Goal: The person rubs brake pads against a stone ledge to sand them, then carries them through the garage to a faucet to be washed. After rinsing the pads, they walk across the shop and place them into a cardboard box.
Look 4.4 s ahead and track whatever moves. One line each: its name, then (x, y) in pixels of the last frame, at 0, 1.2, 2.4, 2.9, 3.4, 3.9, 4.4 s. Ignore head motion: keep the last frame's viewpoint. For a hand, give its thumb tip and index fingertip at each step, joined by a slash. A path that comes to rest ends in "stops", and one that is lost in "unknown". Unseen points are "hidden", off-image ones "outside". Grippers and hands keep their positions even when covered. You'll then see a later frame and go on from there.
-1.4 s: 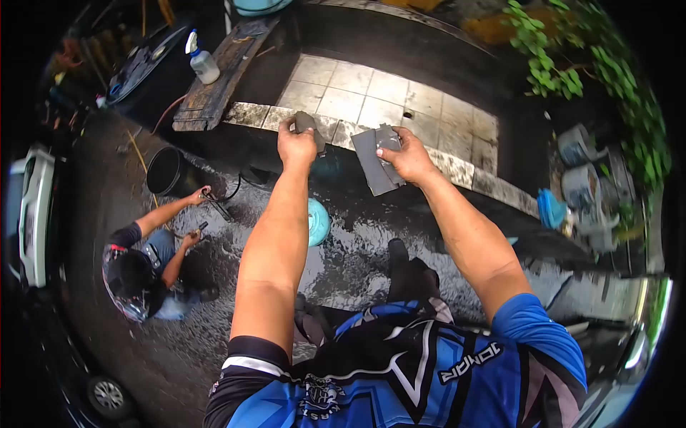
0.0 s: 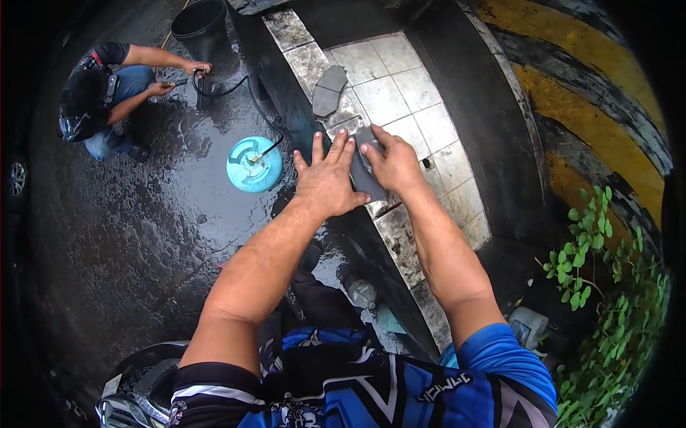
dark gray brake pad: (370, 143) (367, 117) (373, 152) (363, 115) (377, 145) (381, 174) (387, 161)
right hand: (367, 145)/(376, 125) (362, 115)/(384, 100) (369, 159)/(377, 136) (360, 111)/(377, 98) (372, 138)/(390, 122) (376, 174)/(388, 153) (398, 148)/(385, 124)

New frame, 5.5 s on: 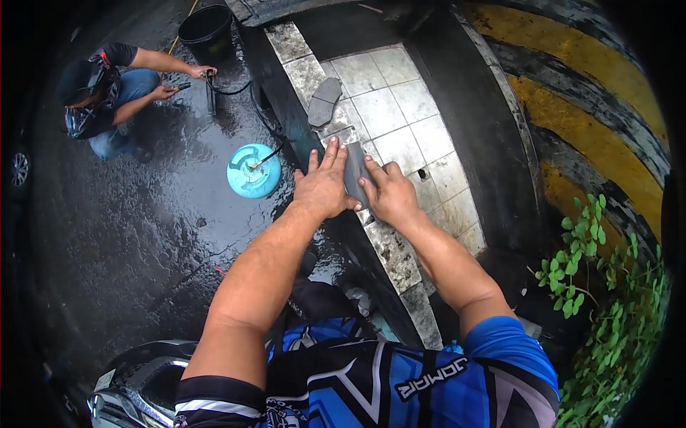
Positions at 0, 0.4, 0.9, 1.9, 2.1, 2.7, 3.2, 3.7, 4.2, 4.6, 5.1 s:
dark gray brake pad: (371, 175) (358, 145) (359, 151) (360, 166) (348, 137) (350, 136) (291, 48) (298, 64) stops
dark gray brake pad: (324, 102) (324, 102) (324, 102) (324, 102) (324, 102) (324, 102) (324, 102) (336, 86) (361, 169) (355, 164) (363, 165)
left hand: (356, 204)/(343, 143) (357, 205)/(344, 145) (352, 207)/(334, 148) stops
right hand: (363, 180)/(367, 157) (356, 154)/(363, 133) (346, 153)/(358, 134) (349, 176)/(356, 156) (338, 144)/(346, 124) (341, 141)/(351, 121) (282, 56)/(294, 46) (320, 97)/(356, 82) (376, 184)/(374, 167) (346, 172)/(376, 146) (362, 155)/(373, 143)

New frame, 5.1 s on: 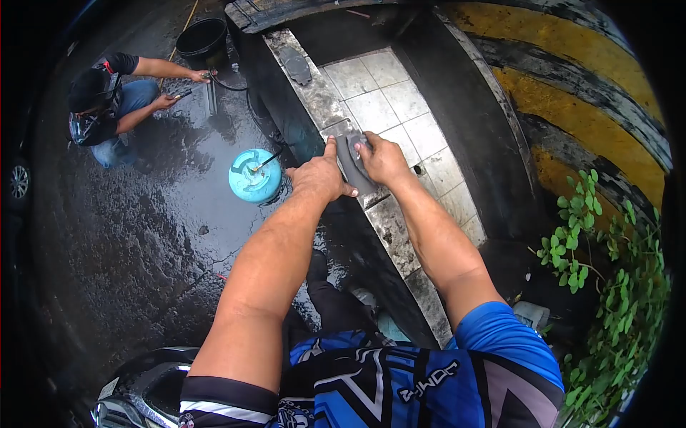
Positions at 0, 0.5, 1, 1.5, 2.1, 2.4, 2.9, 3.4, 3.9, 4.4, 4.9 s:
dark gray brake pad: (359, 150) (349, 145) (354, 141) (341, 109) (343, 108) (347, 115) (357, 149) (363, 173) (350, 141) (349, 114) (392, 125)
right hand: (358, 144)/(367, 134) (355, 151)/(364, 139) (361, 142)/(374, 134) (353, 106)/(366, 102) (353, 105)/(365, 99) (355, 112)/(367, 106) (361, 146)/(370, 136) (362, 169)/(365, 154) (351, 139)/(359, 129) (350, 105)/(362, 97) (389, 110)/(368, 108)

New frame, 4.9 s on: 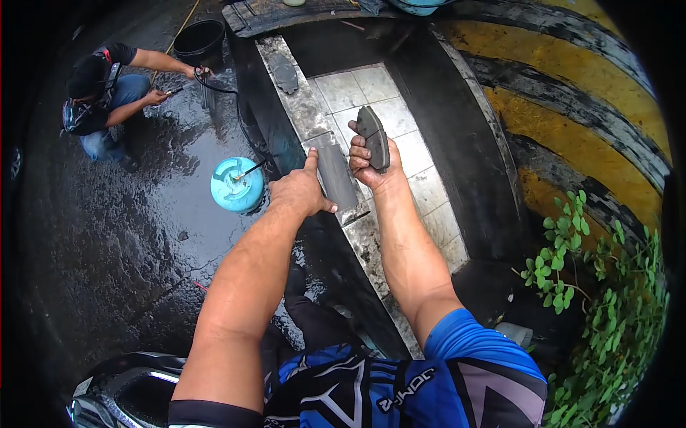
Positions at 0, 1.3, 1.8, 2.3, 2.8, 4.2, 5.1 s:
dark gray brake pad: (373, 137) (352, 158) (332, 148) (335, 148) (332, 145) (336, 150) (335, 144)
right hand: (374, 123)/(352, 121) (340, 145)/(341, 139) (325, 136)/(332, 112) (332, 148)/(339, 126) (329, 146)/(339, 128) (334, 148)/(345, 132) (333, 141)/(343, 126)

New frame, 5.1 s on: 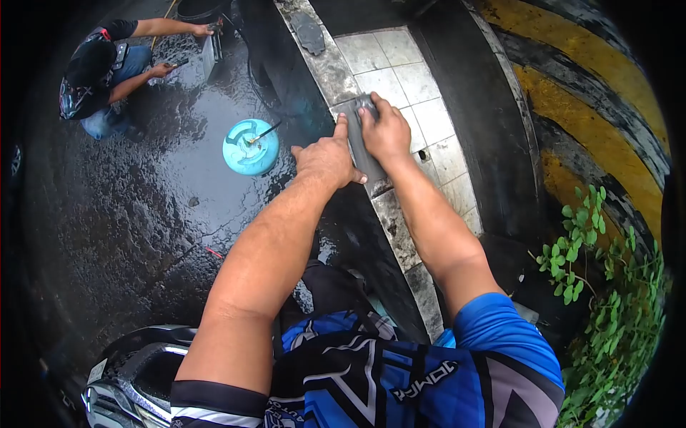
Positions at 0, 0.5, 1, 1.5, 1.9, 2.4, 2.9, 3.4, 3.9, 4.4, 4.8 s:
dark gray brake pad: (367, 111) (371, 141) (377, 108) (405, 127) (395, 129) (392, 136) (392, 128) (393, 132) (390, 127) (391, 119) (390, 132)
right hand: (365, 108)/(375, 92) (367, 143)/(376, 123) (379, 86)/(383, 78) (415, 106)/(394, 111) (398, 108)/(395, 104) (391, 134)/(404, 123) (391, 124)/(406, 116) (392, 128)/(407, 120) (390, 125)/(404, 117) (390, 114)/(404, 108) (388, 127)/(402, 119)

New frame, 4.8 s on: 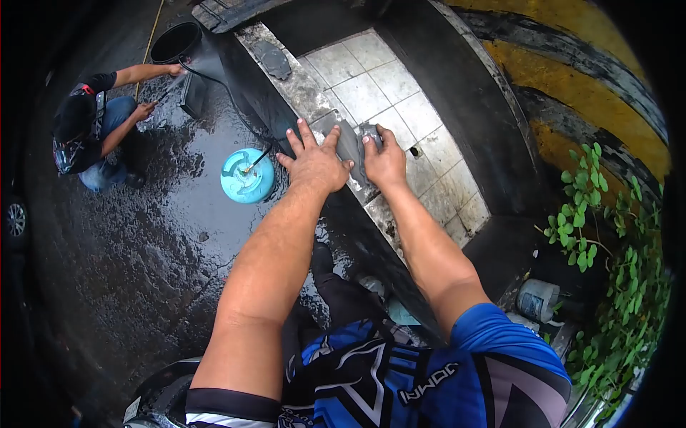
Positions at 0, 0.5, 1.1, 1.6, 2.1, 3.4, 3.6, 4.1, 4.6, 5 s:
dark gray brake pad: (369, 138) (384, 125) (395, 148) (361, 156) (351, 148) (340, 124) (362, 114) (339, 79) (337, 84) (346, 97)
gray sandpaper sheet: (347, 152) (347, 152) (347, 152) (347, 152) (347, 152) (347, 152) (347, 152) (322, 143) (232, 11) (236, 14)
right hand: (366, 134)/(379, 123) (394, 102)/(378, 108) (397, 123)/(378, 128) (343, 157)/(350, 133) (345, 158)/(351, 136) (334, 134)/(340, 108) (363, 98)/(355, 94) (353, 55)/(327, 59) (353, 66)/(328, 68) (364, 82)/(339, 83)

